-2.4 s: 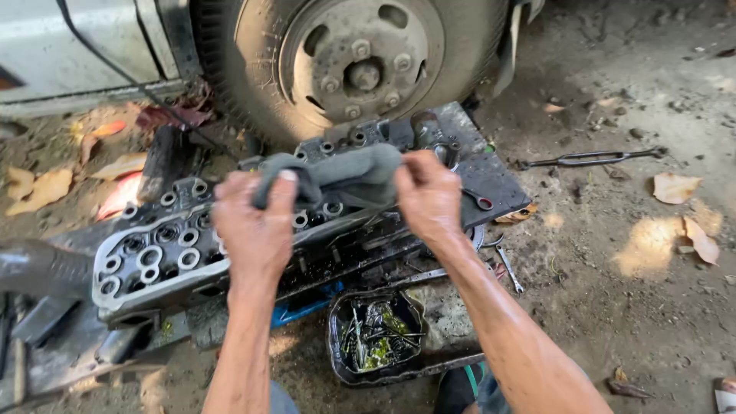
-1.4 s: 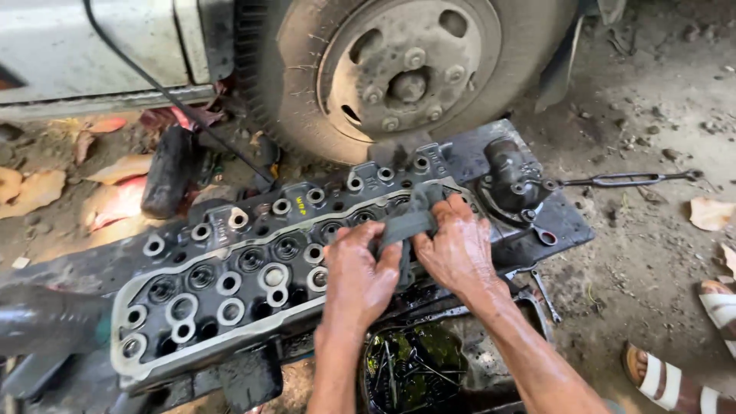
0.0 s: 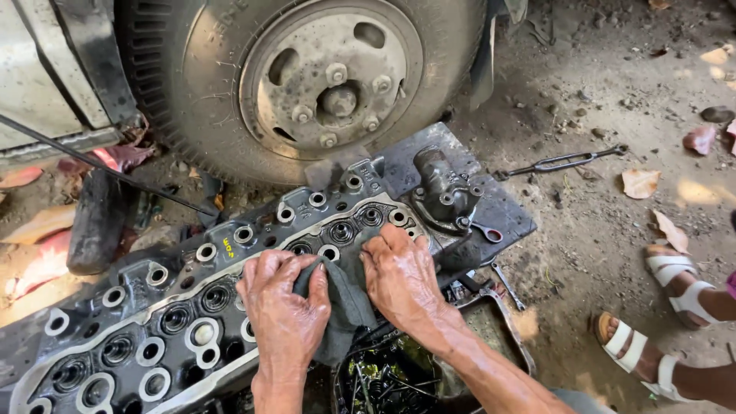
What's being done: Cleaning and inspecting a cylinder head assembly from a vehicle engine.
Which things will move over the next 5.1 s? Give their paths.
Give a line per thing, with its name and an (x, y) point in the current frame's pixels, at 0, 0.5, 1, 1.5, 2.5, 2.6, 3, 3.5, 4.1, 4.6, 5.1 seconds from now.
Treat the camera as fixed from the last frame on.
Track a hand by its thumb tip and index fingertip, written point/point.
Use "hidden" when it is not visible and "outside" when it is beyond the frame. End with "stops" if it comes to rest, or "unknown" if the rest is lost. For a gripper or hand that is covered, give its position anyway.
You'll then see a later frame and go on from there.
dark grey rag: (343, 293) (369, 281) (380, 262) (379, 271) (321, 194) (305, 182) (303, 185) (277, 231) (219, 331) (373, 247) (254, 334)
left hand: (320, 274)/(318, 265) (355, 288)/(348, 253) (346, 316)/(352, 282) (376, 354)/(367, 252) (244, 289)/(229, 275) (228, 301)/(195, 288) (216, 303)/(192, 295) (206, 303)/(189, 294) (183, 302)/(177, 293) (213, 292)/(184, 287) (217, 296)/(195, 293)
right hand: (366, 261)/(368, 254) (356, 258)/(377, 215) (373, 289)/(391, 247) (379, 234)/(378, 213) (325, 203)/(345, 199) (298, 179)/(320, 170) (283, 221)/(285, 219) (289, 252)/(294, 258) (245, 333)/(233, 309) (408, 247)/(414, 250) (270, 364)/(272, 366)

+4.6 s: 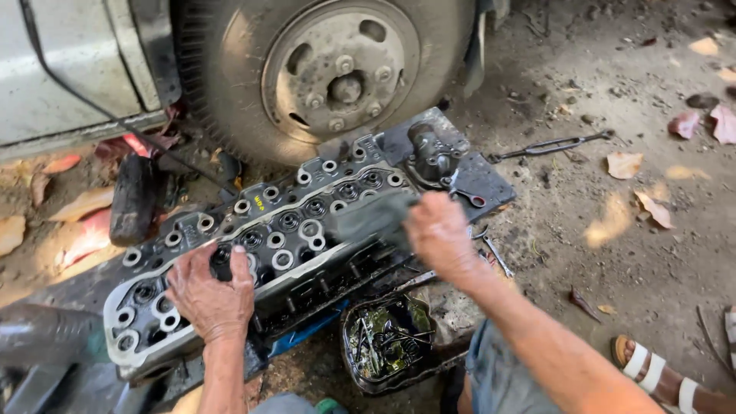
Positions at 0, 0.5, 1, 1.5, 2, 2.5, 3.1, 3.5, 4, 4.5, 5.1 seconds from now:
dark grey rag: (377, 219) (274, 287) (409, 274) (375, 278) (335, 295) (456, 214) (429, 193) (368, 183) (435, 171) (423, 173) (349, 168)
left hand: (240, 250)/(216, 245) (243, 255)/(224, 252) (239, 254)/(217, 250) (244, 258)/(221, 250) (238, 261)/(216, 254) (240, 261)/(220, 252) (238, 260)/(216, 252) (239, 260)/(217, 251) (238, 259)/(215, 252) (234, 263)/(213, 256) (233, 264)/(213, 256)
right hand: (408, 219)/(413, 222) (287, 314)/(288, 316) (398, 284)/(402, 277) (368, 268)/(371, 274) (328, 309)/(329, 318) (431, 215)/(447, 213) (389, 211)/(398, 194) (384, 217)/(379, 184) (443, 152)/(446, 150) (398, 142)/(414, 132) (315, 129)/(334, 126)

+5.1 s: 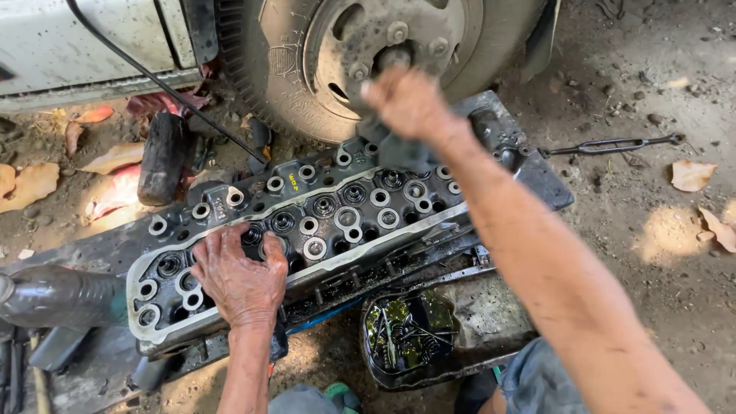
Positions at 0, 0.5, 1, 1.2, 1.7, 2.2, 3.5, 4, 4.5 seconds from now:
dark grey rag: (397, 144) (396, 171) (359, 229) (218, 273) (184, 298) (186, 305) (264, 257) (193, 289) (252, 255)
left hand: (269, 239)/(248, 228) (277, 237)/(254, 224) (369, 237)/(341, 197) (233, 267)/(185, 239) (194, 330)/(158, 293) (197, 332)/(161, 283) (254, 252)/(232, 245) (273, 249)/(262, 228) (262, 224)/(272, 217)
right hand: (365, 98)/(384, 96) (379, 118)/(400, 152) (386, 187)/(353, 192) (363, 212)/(339, 209) (348, 224)/(361, 215) (345, 216)/(368, 217) (355, 208)/(373, 212) (352, 211)/(370, 216) (358, 210)/(373, 215)

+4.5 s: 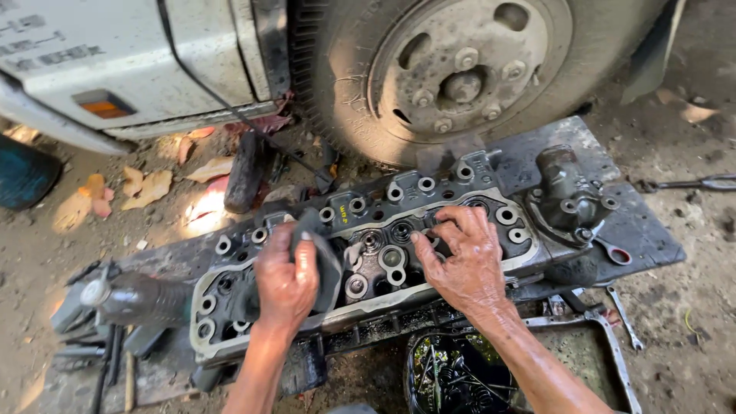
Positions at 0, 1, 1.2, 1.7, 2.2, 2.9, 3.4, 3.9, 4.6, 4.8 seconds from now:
dark grey rag: (313, 265) (187, 263) (219, 279) (241, 267) (288, 243) (221, 204) (255, 238) (248, 208) (316, 233) (292, 251)
left hand: (324, 237)/(335, 231) (187, 284)/(183, 245) (206, 301)/(216, 265) (243, 269)/(262, 255) (280, 248)/(274, 213) (224, 188)/(216, 173) (256, 237)/(247, 232) (259, 216)/(228, 177) (316, 248)/(312, 231) (290, 239)/(298, 227)

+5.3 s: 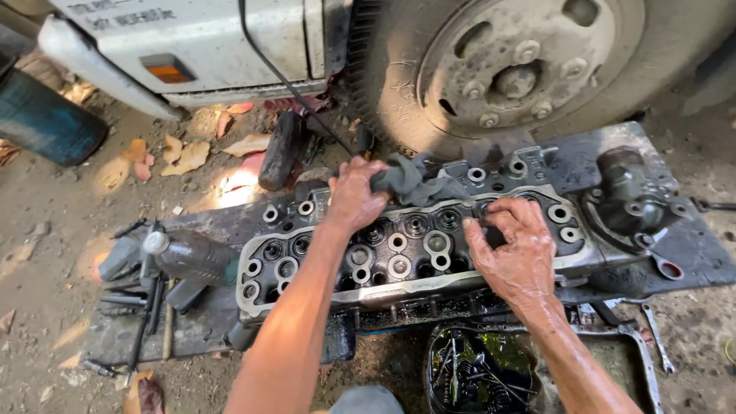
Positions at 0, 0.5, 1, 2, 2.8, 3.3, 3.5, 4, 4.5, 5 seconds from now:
dark grey rag: (412, 182) (344, 124) (503, 230) (237, 250) (302, 309) (216, 246) (263, 233) (268, 224) (357, 200) (309, 289)
left hand: (387, 196)/(392, 172) (385, 164)/(364, 127) (309, 294)/(307, 272) (202, 292)/(215, 280) (191, 299)/(212, 286) (242, 271)/(228, 265) (245, 271)/(224, 265) (246, 270)/(226, 264) (243, 273)/(225, 265) (224, 263)/(221, 265)
right hand: (469, 220)/(481, 227) (486, 212)/(491, 201) (500, 205)/(498, 184) (247, 253)/(238, 249) (322, 315)/(301, 298) (230, 240)/(221, 241) (276, 226)/(264, 231) (279, 218)/(283, 219) (364, 203)/(363, 193) (339, 290)/(328, 284)

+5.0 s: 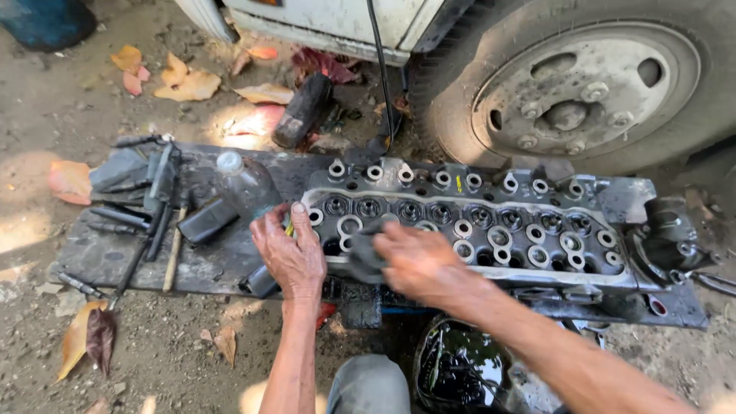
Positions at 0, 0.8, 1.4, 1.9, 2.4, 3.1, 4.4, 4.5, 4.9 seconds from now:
dark grey rag: (368, 253) (551, 259) (549, 264) (548, 267) (534, 235) (473, 337) (358, 303) (370, 320) (331, 313)
left hand: (302, 203)/(290, 205) (304, 217)/(300, 208) (320, 213)/(309, 199) (327, 229)/(308, 201) (325, 236)/(295, 201) (298, 204)/(283, 210) (296, 207)/(290, 210) (269, 213)/(264, 212) (324, 316)/(322, 286)
right hand: (400, 262)/(390, 253) (543, 269)/(549, 281) unknown

